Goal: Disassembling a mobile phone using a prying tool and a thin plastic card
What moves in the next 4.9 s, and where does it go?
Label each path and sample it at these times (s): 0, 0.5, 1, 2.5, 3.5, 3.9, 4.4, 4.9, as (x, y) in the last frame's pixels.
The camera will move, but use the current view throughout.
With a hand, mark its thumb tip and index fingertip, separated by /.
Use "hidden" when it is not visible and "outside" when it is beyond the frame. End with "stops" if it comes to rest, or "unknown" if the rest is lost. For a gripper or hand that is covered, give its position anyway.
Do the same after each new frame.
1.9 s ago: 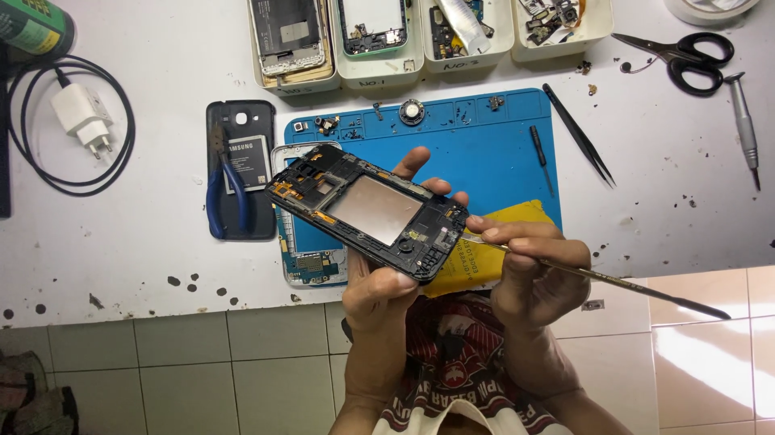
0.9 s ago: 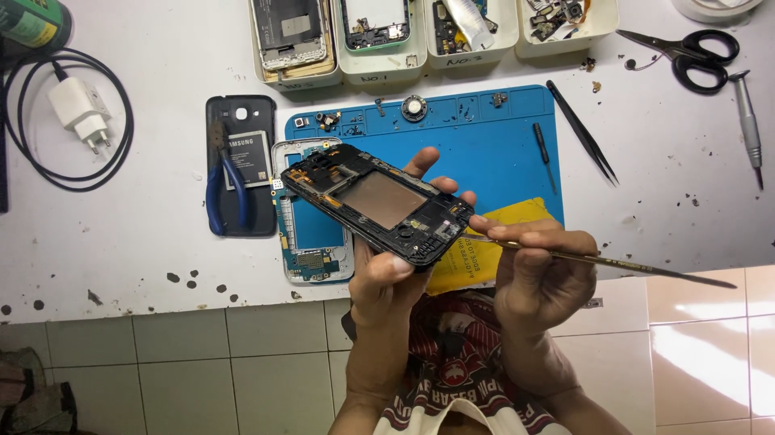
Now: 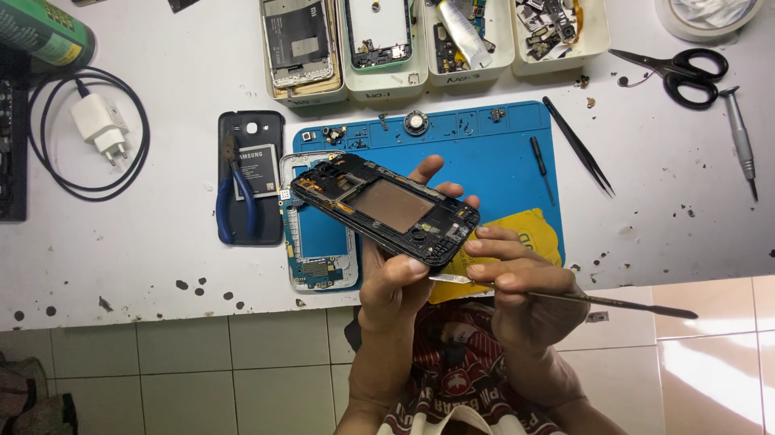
black phone frame with screen: (385, 210) (379, 213) (379, 215) (369, 223) (368, 230) (369, 226) (372, 224) (365, 227)
long metal prying tool: (564, 296) (598, 276) (591, 278) (593, 274) (596, 296) (616, 273) (602, 294) (600, 287)
left hand: (421, 261)/(424, 173) (412, 263)/(402, 175) (412, 266)/(412, 172) (394, 272)/(393, 177) (380, 271)/(425, 173) (385, 284)/(414, 174) (379, 279)/(398, 177) (372, 290)/(402, 177)
right hand: (506, 291)/(507, 279) (542, 265)/(541, 251) (523, 252)/(522, 244) (516, 257)/(513, 245) (517, 266)/(517, 256) (521, 253)/(515, 241) (522, 265)/(523, 255) (519, 262)/(516, 251)

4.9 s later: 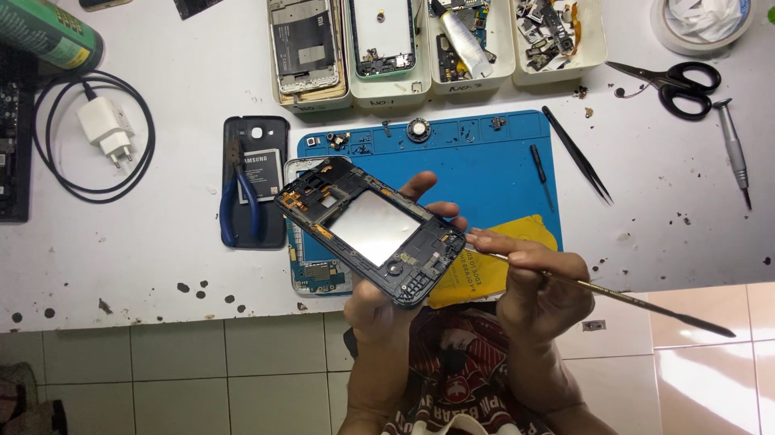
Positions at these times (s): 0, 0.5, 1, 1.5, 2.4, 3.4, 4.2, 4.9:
black phone frame with screen: (371, 230) (372, 232) (377, 232) (378, 228) (399, 238) (406, 199) (469, 217) (460, 214)
long metal prying tool: (601, 290) (621, 277) (626, 271) (614, 264) (590, 256) (629, 226) (491, 235) (468, 235)
left hand: (378, 291)/(406, 181) (385, 285)/(400, 187) (391, 282)/(405, 186) (376, 289)/(406, 188) (375, 298)/(431, 202) (414, 267)/(378, 182) (440, 239)/(391, 160) (426, 272)/(443, 216)
right hand: (521, 266)/(518, 255) (525, 262)/(518, 250) (537, 263)/(527, 250) (538, 260)/(527, 251) (555, 265)/(545, 251) (600, 235)/(591, 227) (472, 297)/(461, 225) (456, 277)/(460, 227)

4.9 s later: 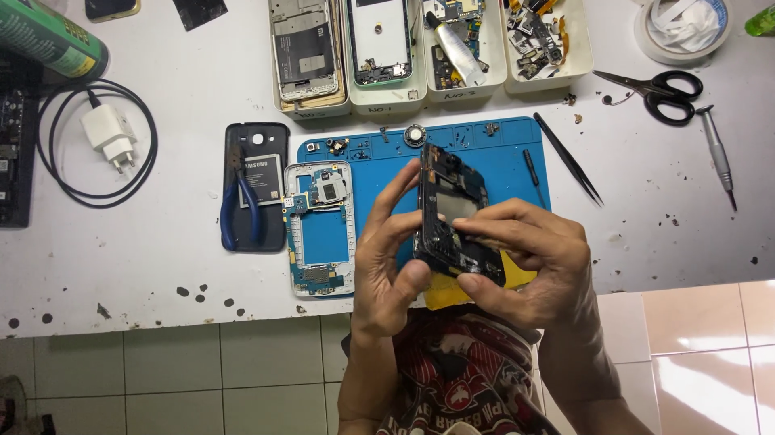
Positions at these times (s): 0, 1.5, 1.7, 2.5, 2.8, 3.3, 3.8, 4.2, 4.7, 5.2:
black phone frame with screen: (459, 214) (444, 177) (450, 179) (425, 159) (415, 175) (422, 172) (417, 183) (443, 177) (428, 173) (420, 171)
long metal prying tool: (466, 234) (537, 184) (553, 185) (648, 154) (627, 153) stops
thin yellow plastic card: (466, 286) (466, 286) (466, 286) (466, 286) (466, 286) (485, 263) (489, 283) (627, 16) (432, 31) (406, 89)
left hand: (427, 268)/(442, 216) (340, 191)/(380, 194) (349, 203)/(371, 207) (361, 167)/(366, 150) (358, 179)/(363, 159) (360, 179)/(359, 161) (359, 184)/(357, 175) (380, 178)/(377, 164) (382, 184)/(371, 178) (384, 187)/(375, 175)
right hand: (455, 275)/(458, 227) (511, 192)/(514, 176) (527, 176)/(525, 162) (645, 158)/(650, 139) (629, 156)/(633, 137) (499, 306)/(481, 234) (536, 317)/(493, 294) (653, 101)/(648, 75) (424, 156)/(431, 116) (419, 152)/(435, 122)

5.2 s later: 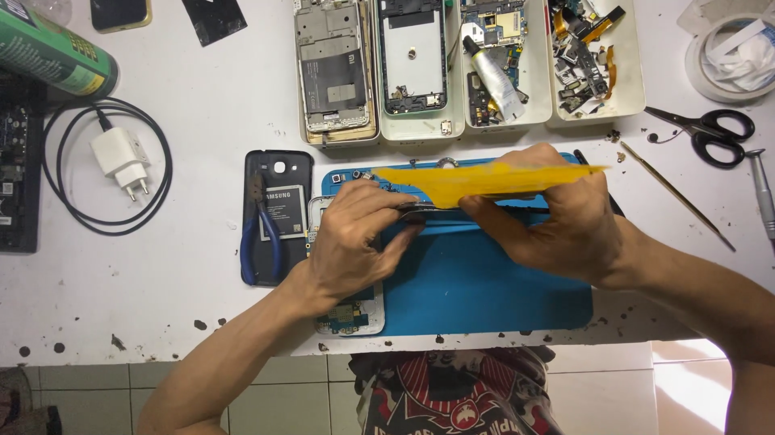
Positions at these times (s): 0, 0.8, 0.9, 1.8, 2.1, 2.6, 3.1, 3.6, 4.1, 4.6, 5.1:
black phone frame with screen: (460, 215) (437, 210) (433, 211) (437, 215) (431, 222) (427, 221) (455, 213) (457, 212) (465, 208) stops
thin yellow plastic card: (490, 182) (464, 254) (464, 253) (466, 223) (442, 250) (413, 315) (407, 192) (415, 195) (426, 183) (430, 190) (433, 189)
left hand: (421, 228)/(412, 217) (429, 257)/(413, 225) (422, 247)/(411, 227) (409, 235)/(418, 223) (403, 243)/(402, 246) (405, 231)/(401, 245) (416, 220)/(415, 212) stops
right hand: (470, 208)/(490, 179) (469, 264)/(486, 202) (470, 262)/(483, 202) (454, 230)/(471, 206) (474, 270)/(461, 221) (444, 266)/(454, 235) (464, 210)/(465, 196) (480, 202)/(482, 192) (489, 198)/(491, 191) (491, 204)/(496, 192) (502, 206)/(497, 192)

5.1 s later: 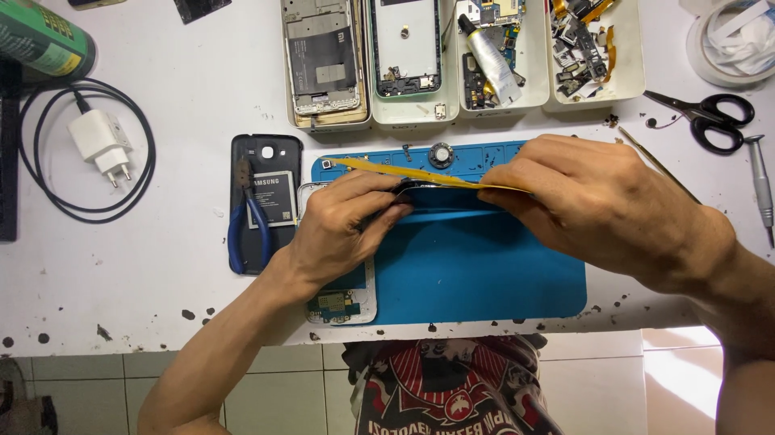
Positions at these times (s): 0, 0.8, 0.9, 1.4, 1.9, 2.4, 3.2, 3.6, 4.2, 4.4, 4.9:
black phone frame with screen: (460, 198) (459, 200) (457, 199) (460, 200) (440, 190) (440, 193) (445, 195) (438, 190) (431, 200) (432, 201) (440, 194)
thin yellow plastic card: (424, 176) (404, 186) (401, 182) (439, 176) (391, 203) (392, 195) (402, 182) (386, 204) (387, 247) (387, 244) (388, 225)
left hand: (407, 209)/(404, 201) (404, 213)/(404, 184) (401, 211)/(405, 191) (402, 207)/(403, 201) (411, 212)/(394, 179) (418, 210)/(416, 168) (414, 201)/(417, 176) (410, 200)/(422, 185) (431, 224)/(430, 194) (432, 222)/(428, 197) (405, 206)/(429, 199)
right hand: (495, 194)/(490, 179) (481, 191)/(471, 176) (476, 189)/(471, 174) (488, 196)/(472, 181) (488, 201)/(463, 193) (484, 200)/(457, 194) (467, 196)/(458, 181) (466, 202)/(457, 184) (467, 202)/(456, 192) (469, 205)/(461, 194) (483, 206)/(463, 191)

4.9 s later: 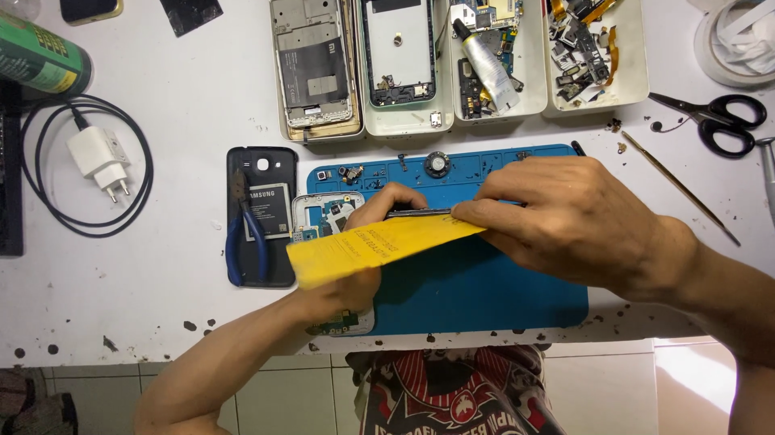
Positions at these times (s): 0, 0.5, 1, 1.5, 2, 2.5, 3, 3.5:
thin yellow plastic card: (381, 243) (373, 217) (374, 213) (370, 221) (376, 229) (380, 236) (386, 233) (389, 249)
left hand: (396, 227)/(424, 214) (381, 208)/(412, 205) (385, 213)/(413, 211) (388, 212)/(412, 207) stops
right hand: (479, 222)/(457, 209) (453, 241)/(446, 205) (447, 220)/(444, 205) (464, 217)/(452, 200) (479, 211)/(457, 198) (480, 216)/(459, 202) (488, 212)/(465, 201) (488, 222)/(467, 209)

